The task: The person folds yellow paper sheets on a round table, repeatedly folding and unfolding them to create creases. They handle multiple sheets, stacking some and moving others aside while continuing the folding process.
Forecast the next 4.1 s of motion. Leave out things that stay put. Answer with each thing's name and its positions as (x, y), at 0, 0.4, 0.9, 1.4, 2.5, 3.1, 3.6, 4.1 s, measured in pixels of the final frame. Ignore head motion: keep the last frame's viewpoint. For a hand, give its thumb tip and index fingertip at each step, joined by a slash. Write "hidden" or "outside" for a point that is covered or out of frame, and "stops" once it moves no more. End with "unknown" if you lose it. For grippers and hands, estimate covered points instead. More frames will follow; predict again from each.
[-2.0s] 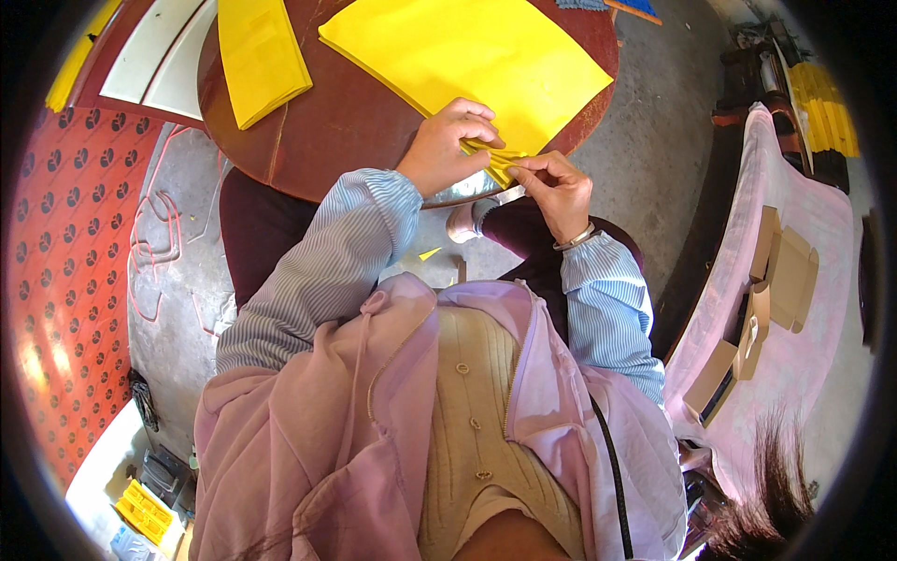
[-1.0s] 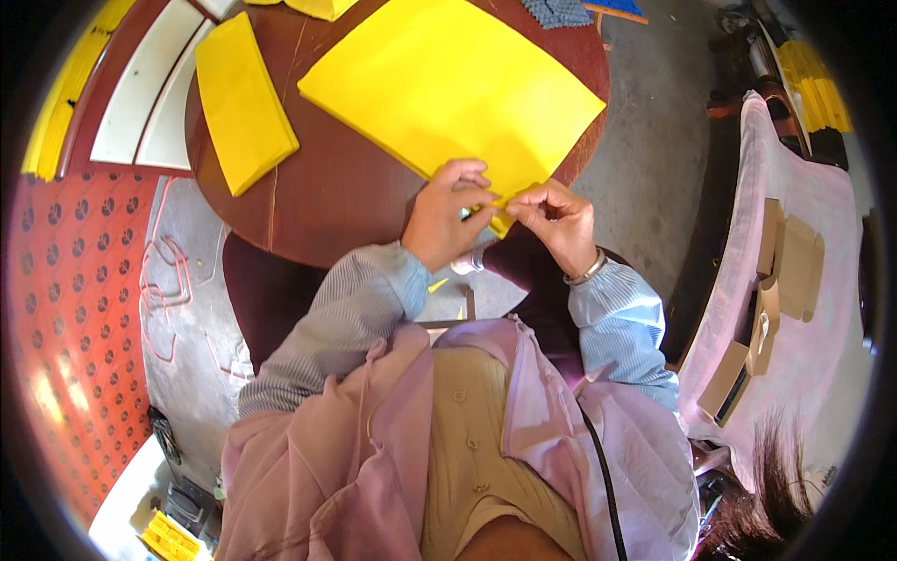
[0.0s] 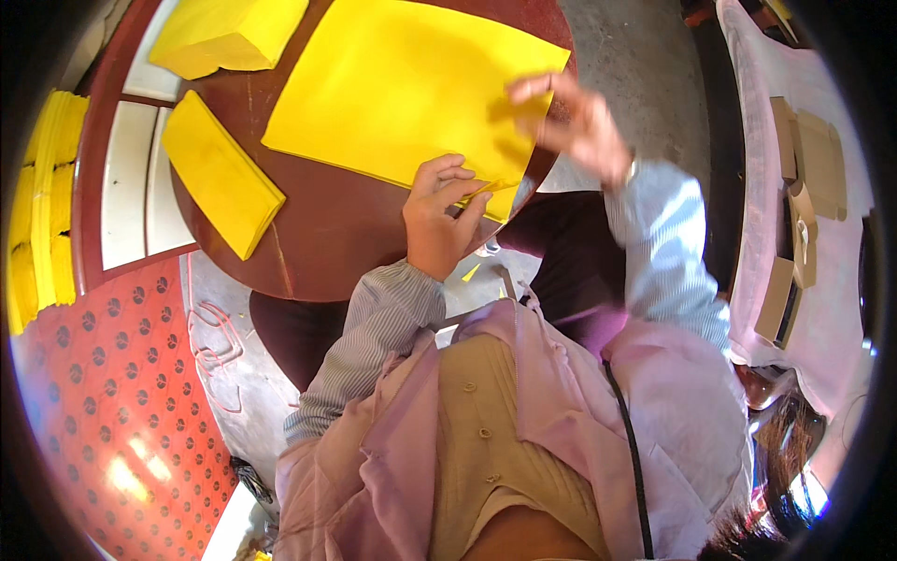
yellow paper sheets (folded batch): (416, 95) (415, 84) (426, 92) (446, 102) stops
stack of flat yellow paper sheets: (416, 101) (415, 89) (423, 98) (439, 108) (455, 182) stops
left hand: (484, 197)/(476, 186) (481, 193)/(477, 180) (309, 103)/(270, 76) (372, 174)/(372, 143) (425, 159)/(421, 158) (427, 161)/(423, 161) (434, 161)/(430, 157) (436, 158)/(433, 155)
right hand: (521, 121)/(515, 98) (499, 195)/(491, 169) (504, 201)/(494, 183) (550, 177)/(547, 165) (550, 149)/(544, 137) (551, 147)/(545, 137) (555, 148)/(549, 135) (545, 164)/(543, 135)

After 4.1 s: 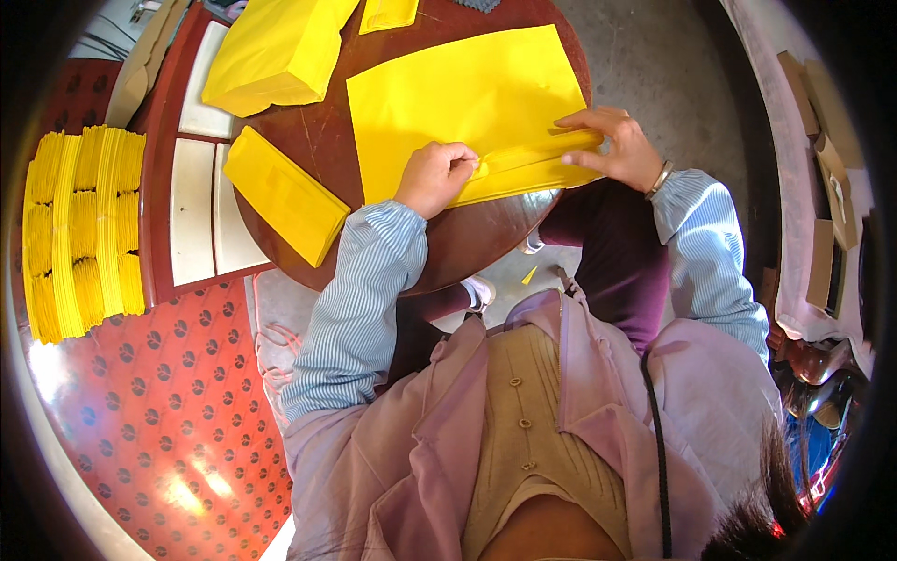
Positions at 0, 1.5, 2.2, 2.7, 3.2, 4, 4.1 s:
yellow paper sheets (folded batch): (471, 118) (464, 124) (467, 120) (467, 115) (466, 111) (447, 90) (445, 85)
left hand: (474, 164)/(472, 161) (383, 173)/(366, 140) (377, 164)/(337, 137) (400, 149)/(398, 115) (460, 134)/(420, 101) (380, 135)/(338, 114) (375, 133)/(334, 113)
right hand: (569, 154)/(563, 128) (579, 133)/(579, 118) (568, 120)/(589, 86) (563, 118)/(578, 77) (491, 131)/(481, 86) (492, 111)/(504, 74) (487, 109)/(500, 72)

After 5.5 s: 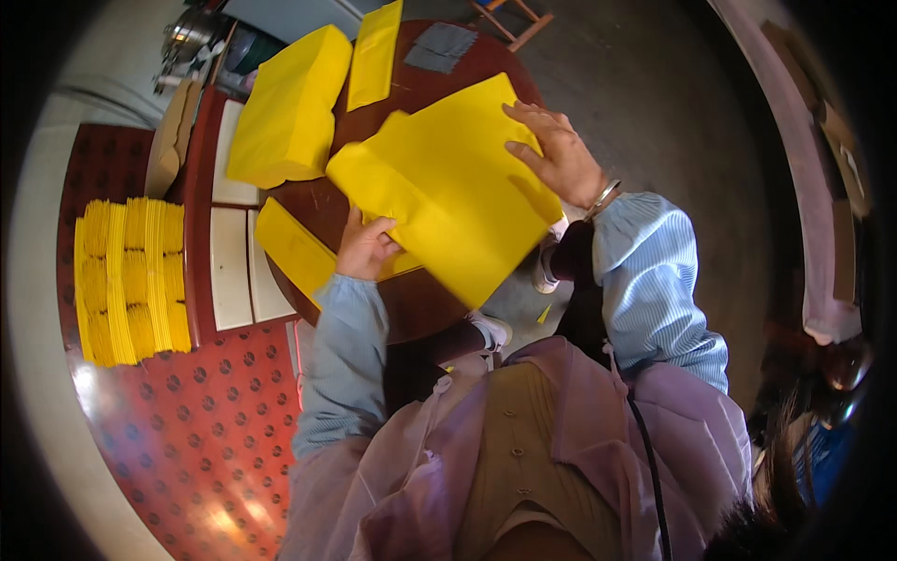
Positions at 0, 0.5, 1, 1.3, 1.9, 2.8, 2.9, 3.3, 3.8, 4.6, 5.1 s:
yellow paper sheets (folded batch): (448, 189) (419, 192) (445, 192) (460, 196) (454, 199) (435, 193) (435, 191) (436, 187) stops
left hand: (390, 217)/(383, 191) (386, 176)/(419, 153) (405, 165)/(435, 137) (426, 165)/(442, 134) (446, 196)/(453, 169) (379, 261)/(370, 227) (380, 251)/(364, 223) (375, 236)/(351, 219) (372, 237)/(351, 228) (365, 228)/(344, 204) (428, 189)/(400, 165)
right hand: (507, 147)/(506, 105) (489, 149)/(486, 92) (506, 148)/(498, 103) (539, 148)/(538, 117) (549, 177)/(533, 155) (546, 150)/(542, 145) (545, 151)/(541, 144) (534, 152)/(539, 121) (531, 148)/(539, 119) (528, 146)/(535, 122) (530, 146)/(539, 126)

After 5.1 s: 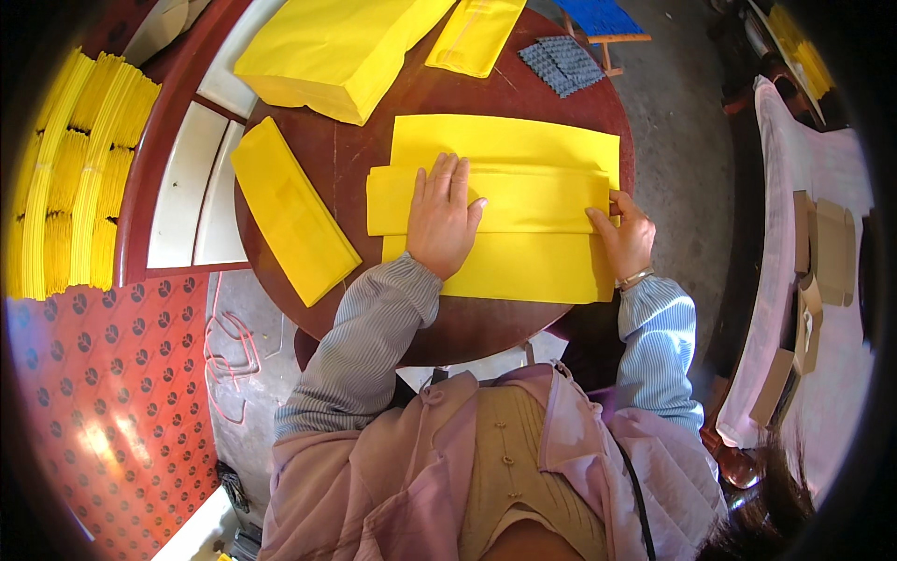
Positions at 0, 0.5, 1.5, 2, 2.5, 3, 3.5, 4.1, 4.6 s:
left hand: (480, 202)/(463, 162) (482, 198)/(467, 157) (451, 201)/(423, 156) (405, 191)/(396, 159) (481, 223)/(476, 202) (467, 232)/(454, 229) (462, 248)/(472, 230) (461, 236)/(467, 222) (451, 258)/(468, 244)
right hand: (594, 210)/(608, 195) (525, 207)/(542, 158) (568, 209)/(588, 175) (588, 189)/(593, 174) (512, 226)/(507, 201) (542, 233)/(549, 230) (556, 243)/(551, 227) (578, 239)/(583, 232) (558, 260)/(558, 243)

